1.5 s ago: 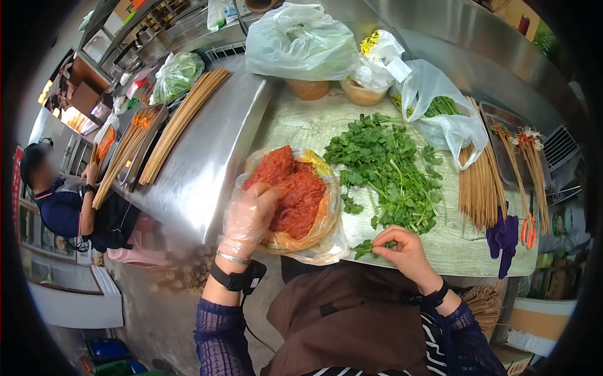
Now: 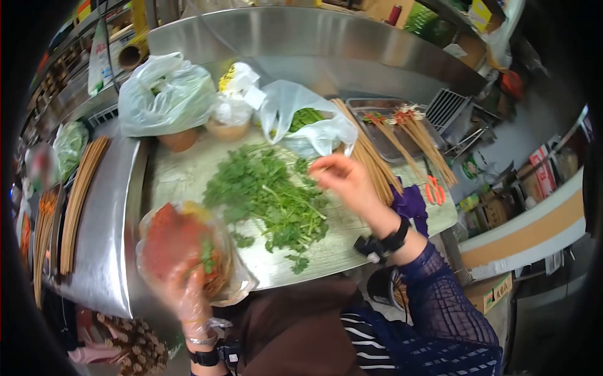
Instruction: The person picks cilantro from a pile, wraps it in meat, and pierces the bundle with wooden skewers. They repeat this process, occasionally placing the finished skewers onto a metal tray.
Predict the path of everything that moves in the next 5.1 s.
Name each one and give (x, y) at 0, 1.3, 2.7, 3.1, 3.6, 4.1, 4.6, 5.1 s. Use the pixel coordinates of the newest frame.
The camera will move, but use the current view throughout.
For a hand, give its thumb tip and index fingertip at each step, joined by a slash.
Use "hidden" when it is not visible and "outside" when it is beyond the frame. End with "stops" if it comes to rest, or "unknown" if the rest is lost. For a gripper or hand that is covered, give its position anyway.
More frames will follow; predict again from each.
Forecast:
cilantro sprig: (206, 256) (203, 258) (222, 243) (232, 250) (229, 243) (228, 247) (193, 238) (202, 239)
pair of wooden skewers: hidden hidden (284, 213) (278, 205) (294, 194) (294, 191) (307, 267) (318, 281)
piece of red meat: (199, 266) (196, 271) (222, 265) (226, 268) (231, 264) (228, 262) (207, 255) (207, 257)
left hand: (197, 269)/(188, 260) (200, 275)/(190, 262) (203, 271)/(197, 260) (213, 273)/(210, 262) (217, 276)/(210, 255) (203, 268)/(204, 254) (182, 264)/(183, 251) (187, 266)/(183, 253)
right hand: (315, 177)/(312, 170) (365, 143)/(366, 141) (264, 211)/(251, 228) (256, 199)/(247, 218) (262, 195)/(256, 215) (259, 195)/(252, 214) (257, 261)/(247, 264) (241, 272)/(235, 271)

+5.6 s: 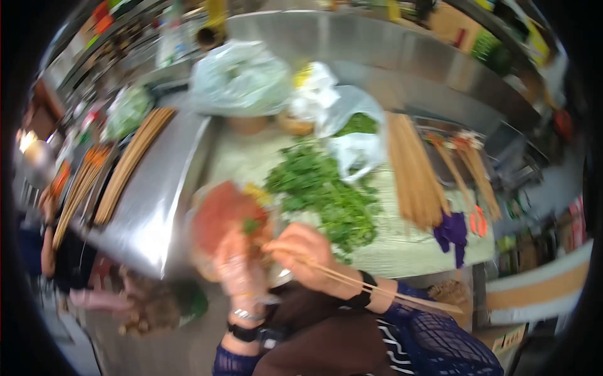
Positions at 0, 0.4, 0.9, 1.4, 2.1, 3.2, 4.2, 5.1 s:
cilantro sprig: (250, 227) (350, 179) (434, 136) stops
pair of wooden skewers: (356, 281) (457, 207) (452, 169) stops
piece of red meat: (253, 245) (355, 191) (438, 142) stops
cilantro sprig: hidden hidden hidden hidden (377, 203) (375, 167) (331, 224) (314, 235)
left hand: (243, 239)/(239, 225) (198, 236)/(186, 218) (210, 237)/(201, 222) (211, 237)/(203, 223) (214, 239)/(206, 224) (217, 238)/(212, 224) (316, 233)/(317, 227) (296, 240)/(291, 235)
right hand: (276, 257)/(272, 247) (453, 195)/(442, 184) (468, 171)/(460, 170) (341, 193)/(344, 190) (390, 201)/(392, 199) (392, 159)/(391, 157) (335, 226)/(334, 224) (325, 236)/(316, 227)

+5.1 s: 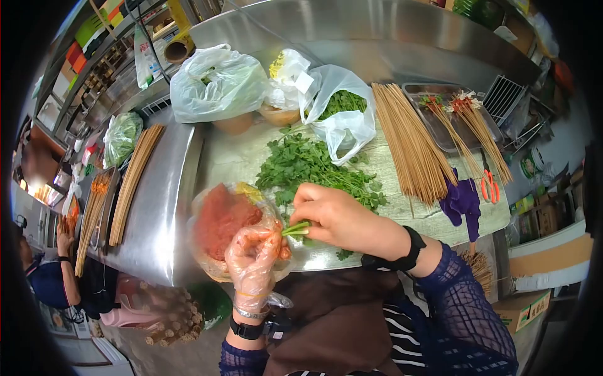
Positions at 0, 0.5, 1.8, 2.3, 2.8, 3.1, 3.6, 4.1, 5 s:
cilantro sprig: (295, 229) (292, 228) (286, 250) (311, 251) (309, 249) (310, 248) (307, 251) (306, 251) (253, 248)
piece of red meat: hidden hidden hidden (223, 238) (214, 240) (210, 238) (207, 239) (208, 240) (244, 241)
left hand: (275, 237)/(270, 232) (283, 235)/(278, 233) (282, 253)/(277, 247) (228, 249)/(225, 238) (223, 243)/(219, 242) (214, 237)/(210, 233) (211, 234)/(204, 236) (206, 234)/(211, 230) (233, 241)/(247, 231)
right hand: (308, 228)/(296, 221) (298, 229)/(296, 221) (298, 255)/(289, 244) (321, 248)/(321, 243) (320, 246)/(320, 241) (321, 246)/(321, 241) (319, 249)/(318, 244) (318, 248)/(317, 243) (263, 246)/(256, 242)

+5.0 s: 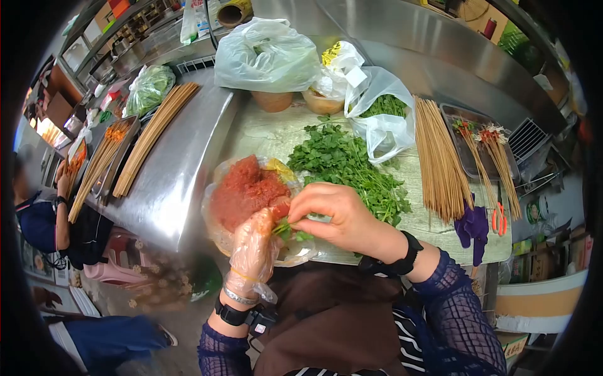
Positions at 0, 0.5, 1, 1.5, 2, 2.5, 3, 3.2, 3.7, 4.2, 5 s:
cilantro sprig: (287, 227) (270, 223) (262, 220) (260, 210) (271, 198) (296, 220) (292, 215) (288, 214) (273, 195) (269, 192) (266, 189)
piece of red meat: (277, 217) (256, 225) (250, 222) (248, 218) (261, 210) (281, 222) (283, 221) (283, 222) (269, 211) stops
pair of wooden skewers: hidden hidden (439, 160) (438, 143) (370, 189) (375, 175) (385, 169) (380, 165) (381, 206) (387, 238) (372, 274)
left hand: (267, 215)/(281, 208) (262, 221)/(258, 207) (258, 220)/(255, 205) (258, 208)/(253, 193) (257, 206)/(253, 190) (275, 222)/(276, 208) (272, 220)/(273, 204) (270, 219)/(276, 207) (250, 212)/(255, 200) (251, 212)/(253, 198) (252, 206)/(253, 195)
right hand: (301, 227)/(296, 220) (369, 176)/(369, 168) (443, 158)/(448, 163) (440, 142)/(438, 145) (333, 209)/(320, 212) (356, 166)/(337, 178) (350, 166)/(336, 181) (344, 164)/(331, 179) (360, 189)/(339, 195) (336, 223)/(321, 221) (294, 231)/(291, 222)

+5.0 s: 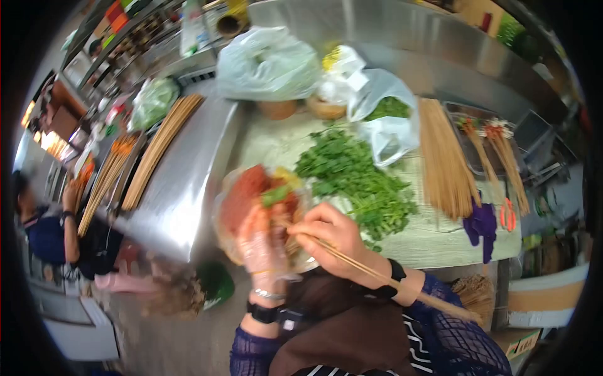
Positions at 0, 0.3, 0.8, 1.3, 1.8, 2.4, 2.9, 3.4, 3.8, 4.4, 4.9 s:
cilantro sprig: (274, 196) (283, 161) (464, 120) stops
piece of red meat: (277, 216) (295, 164) (470, 127) stops
pair of wooden skewers: (382, 276) (391, 201) (487, 165) stops
left hand: (261, 214)/(261, 204) (220, 215)/(214, 197) (237, 216)/(223, 202) (236, 221)/(233, 208) (241, 218)/(241, 208) (248, 215)/(245, 204) (251, 225)/(250, 211) (248, 223)/(247, 210) (245, 223)/(243, 211) (245, 221)/(244, 211) (250, 223)/(249, 212)
right hand: (302, 238)/(299, 229) (430, 203)/(413, 198) (498, 156)/(490, 152) (387, 179)/(387, 172) (383, 160)/(384, 161) (388, 174)/(393, 174) (387, 182)/(387, 174) (367, 137)/(368, 138) (391, 147)/(386, 145) (395, 185)/(399, 188) (395, 168)/(394, 169)

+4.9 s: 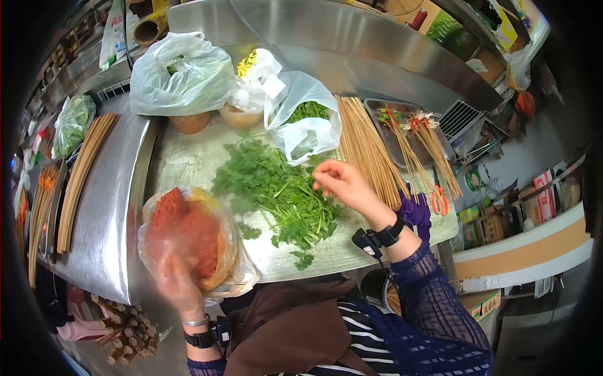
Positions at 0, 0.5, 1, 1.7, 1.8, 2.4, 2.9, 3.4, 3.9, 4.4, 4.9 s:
cilantro sprig: hidden (294, 182) (297, 174) (251, 252) (248, 259) (224, 259) (236, 271) (258, 259) (265, 259) (261, 265) (258, 266)
left hand: (176, 257)/(173, 245) (178, 257)/(175, 244) (178, 258)/(175, 245) (232, 265)/(222, 240) (255, 272)/(247, 246) (218, 257)/(211, 248) (234, 272)/(227, 264) (156, 228)/(153, 217) (154, 226)/(153, 221) (159, 244)/(158, 233) (170, 251)/(166, 239)
right hand: (316, 177)/(314, 178) (303, 183)/(307, 176) (305, 174)/(298, 171) (266, 244)/(257, 243) (260, 252)/(250, 252) (238, 259)/(225, 244) (248, 274)/(243, 265) (268, 261)/(267, 256) (276, 261)/(274, 255) (272, 267)/(271, 263) (270, 267)/(269, 263)

